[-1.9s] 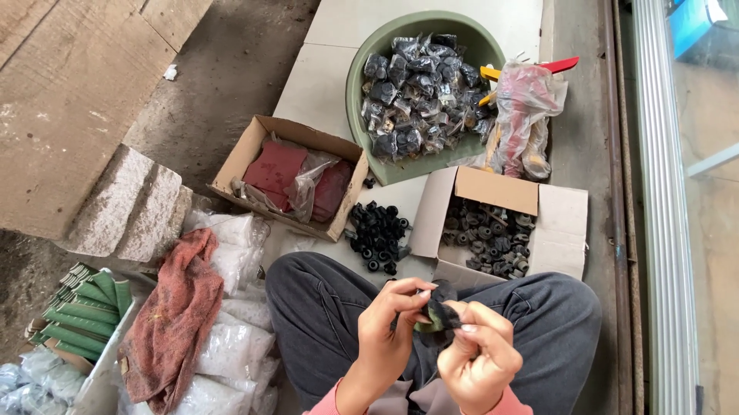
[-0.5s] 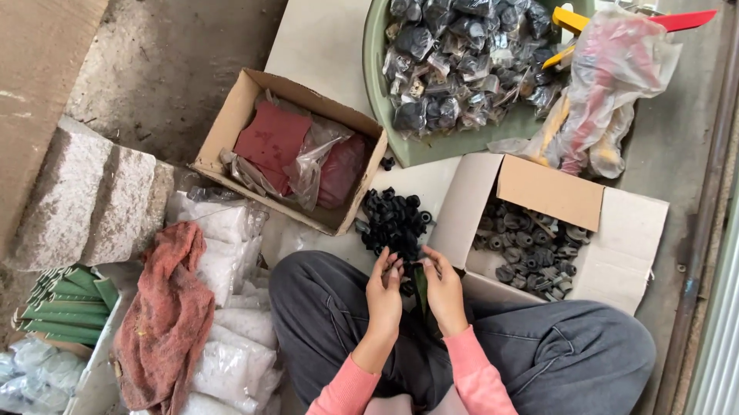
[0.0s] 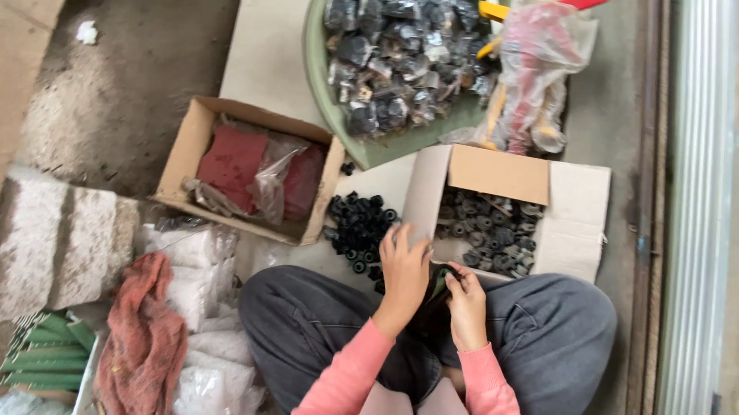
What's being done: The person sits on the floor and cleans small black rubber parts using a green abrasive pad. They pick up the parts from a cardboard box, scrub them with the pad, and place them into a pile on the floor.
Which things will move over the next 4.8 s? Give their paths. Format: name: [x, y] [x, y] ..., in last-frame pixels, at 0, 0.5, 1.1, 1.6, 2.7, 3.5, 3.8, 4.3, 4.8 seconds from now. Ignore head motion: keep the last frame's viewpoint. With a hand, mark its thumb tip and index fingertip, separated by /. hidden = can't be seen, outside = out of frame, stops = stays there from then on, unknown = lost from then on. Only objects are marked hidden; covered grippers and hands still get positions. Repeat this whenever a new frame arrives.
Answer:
green and black abrasive pad: [439, 280] [447, 281] [457, 308] [425, 345] [443, 344] [428, 356] [424, 367] [426, 376] [423, 368]
small black rubber part: hidden hidden [434, 272] [409, 331] [413, 321] [415, 323] [415, 337] stops
left hand: [426, 249]/[426, 244] [435, 235]/[436, 231] [446, 283]/[433, 263] [417, 341]/[413, 316] [407, 329]/[422, 297] [410, 337]/[421, 304] [416, 352]/[423, 316] [416, 353]/[424, 318] [413, 343]/[420, 319]
right hand: [449, 277]/[448, 264] [466, 270]/[466, 273] [471, 294]/[464, 281] [444, 361]/[429, 333] [476, 331]/[474, 321] [440, 352]/[432, 341] [439, 361]/[426, 352] [444, 370]/[431, 357] [442, 366]/[431, 352]

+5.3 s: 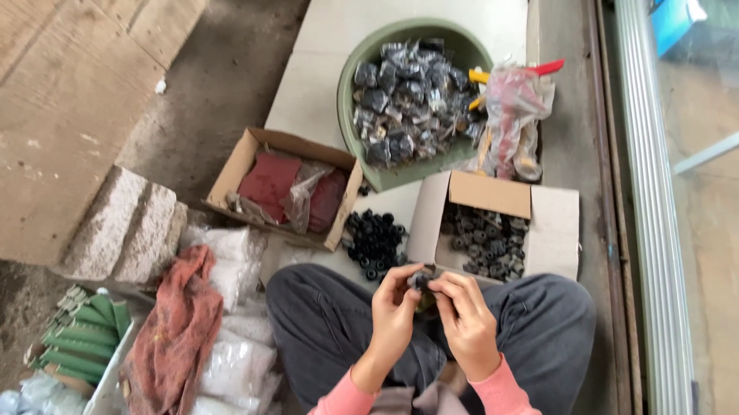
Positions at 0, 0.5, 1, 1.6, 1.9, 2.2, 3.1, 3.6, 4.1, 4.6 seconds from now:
left hand: [417, 286]/[423, 266] [422, 293]/[426, 276] [422, 285]/[431, 272] [422, 288]/[424, 274] [414, 286]/[420, 266] [411, 288]/[414, 265] [413, 289]/[411, 274] [403, 285]/[406, 276] [407, 291]/[404, 284] [408, 292]/[399, 281]
right hand: [442, 292]/[431, 286] [438, 296]/[428, 288] [442, 294]/[429, 295] [450, 291]/[437, 291] [468, 281]/[461, 277] [460, 290]/[455, 284] [444, 291]/[429, 288] [461, 285]/[449, 280] [431, 290]/[427, 285] [439, 290]/[425, 285]

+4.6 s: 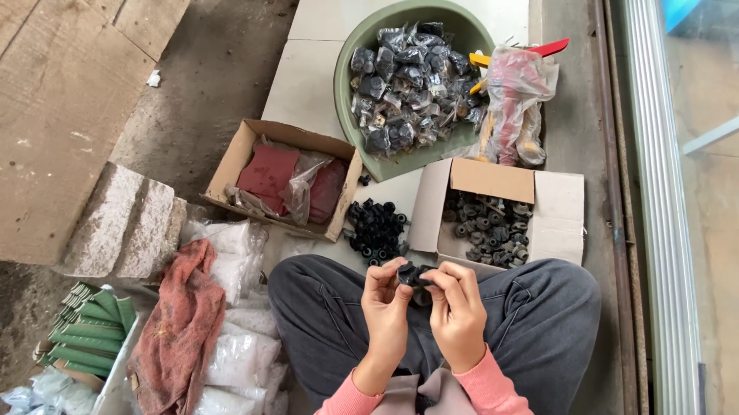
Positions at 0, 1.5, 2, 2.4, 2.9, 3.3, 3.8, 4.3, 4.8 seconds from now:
green and black abrasive pad: [423, 287] [428, 279] [442, 283] [432, 286] [430, 284] [432, 284] [424, 275] [413, 291] [453, 283]
small black rubber part: [408, 274] [412, 286] [422, 283] [421, 290] [420, 283] [423, 287] [414, 281] [409, 291] [413, 286]
left hand: [408, 283]/[399, 271] [411, 289]/[415, 278] [416, 294]/[420, 267] [422, 298]/[421, 279] [418, 286]/[421, 273] [419, 290]/[425, 275] [419, 286]/[413, 275] [418, 294]/[406, 295] [405, 288]/[405, 279]
right hand: [440, 280]/[425, 275] [437, 292]/[419, 295] [468, 286]/[454, 280] [445, 297]/[431, 292] [446, 288]/[430, 285] [458, 284]/[441, 278] [437, 304]/[427, 298] [431, 307]/[423, 291] [489, 299]/[489, 286]

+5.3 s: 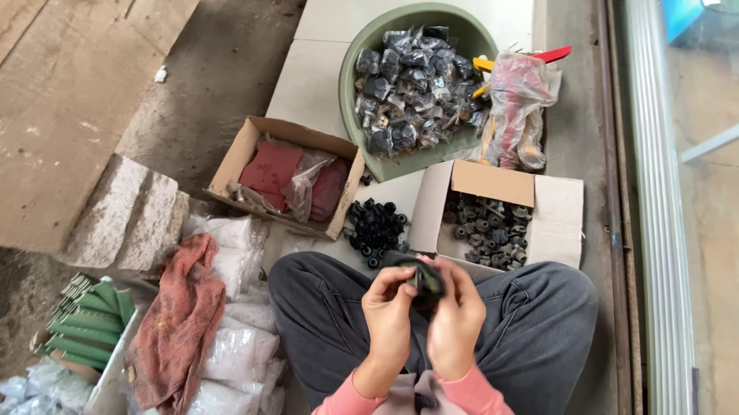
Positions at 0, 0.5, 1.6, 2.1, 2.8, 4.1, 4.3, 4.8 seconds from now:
green and black abrasive pad: [424, 279] [418, 276] [416, 288] [413, 286] [434, 269] [406, 279] [414, 269] [413, 273]
left hand: [414, 281]/[414, 276] [410, 267]/[426, 256] [423, 289]/[419, 276] [411, 278]/[417, 265] [435, 293]/[439, 285] [396, 276]/[385, 250] [411, 280]/[400, 260] [402, 277]/[404, 261]
right hand: [443, 270]/[435, 264] [431, 280]/[428, 268] [432, 293]/[432, 282] [428, 283]/[432, 283] [441, 262]/[444, 271] [412, 287]/[412, 270] [427, 269]/[430, 280] [427, 259]/[421, 269]

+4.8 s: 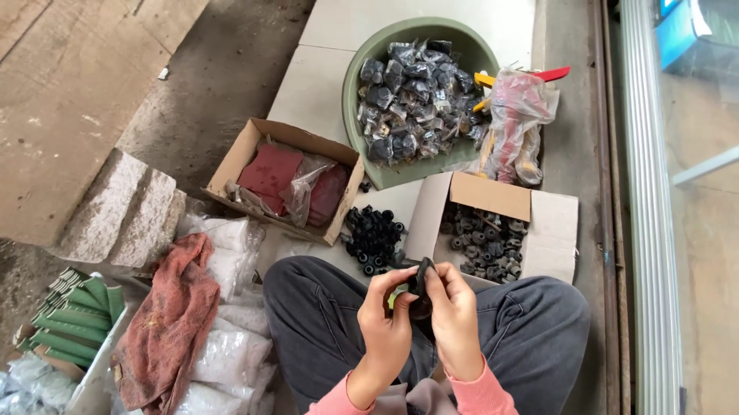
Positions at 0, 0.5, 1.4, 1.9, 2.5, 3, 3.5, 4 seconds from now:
green and black abrasive pad: [416, 284] [418, 280] [425, 284] [442, 269] [444, 280] [437, 289] [418, 304] [431, 272]
small black rubber part: hidden hidden hidden [408, 274] [412, 285] [418, 294] [410, 284] [412, 283]
left hand: [405, 287]/[408, 271] [416, 279]/[420, 264] [424, 293]/[427, 273] [395, 275]/[404, 251] [406, 292]/[413, 272] [413, 300]/[422, 280] [403, 282]/[413, 271] [408, 282]/[417, 273]
right hand: [429, 271]/[422, 280] [431, 284]/[430, 277] [448, 275]/[444, 282] [450, 284]/[457, 272] [461, 284]/[460, 279] [451, 295]/[449, 282] [431, 289]/[420, 281] [451, 283]/[446, 274]

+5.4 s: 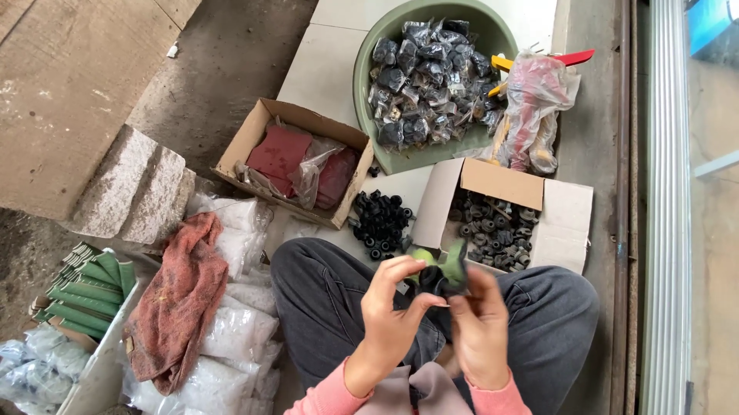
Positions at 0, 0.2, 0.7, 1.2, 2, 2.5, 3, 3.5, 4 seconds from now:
green and black abrasive pad: [446, 269] [429, 275] [427, 283] [431, 259] [404, 276] [399, 267] [423, 298] [426, 292] [429, 286]
small black rubber part: [428, 278] [435, 276] [450, 271] [423, 259] [395, 246] [386, 233] hidden hidden hidden
left hand: [442, 291]/[421, 265] [441, 284]/[427, 266] [444, 288]/[440, 260] [433, 282]/[427, 262] [388, 240]/[395, 243] [378, 236]/[379, 237] [458, 240]/[459, 228] [468, 240]/[465, 225] [487, 231]/[482, 214]
right hand: [452, 296]/[465, 271] [440, 299]/[444, 264] [452, 281]/[451, 274] [443, 284]/[431, 274] [410, 257]/[404, 244] [404, 246]/[397, 233] [435, 285]/[426, 272] [440, 281]/[433, 272] [450, 280]/[450, 266]

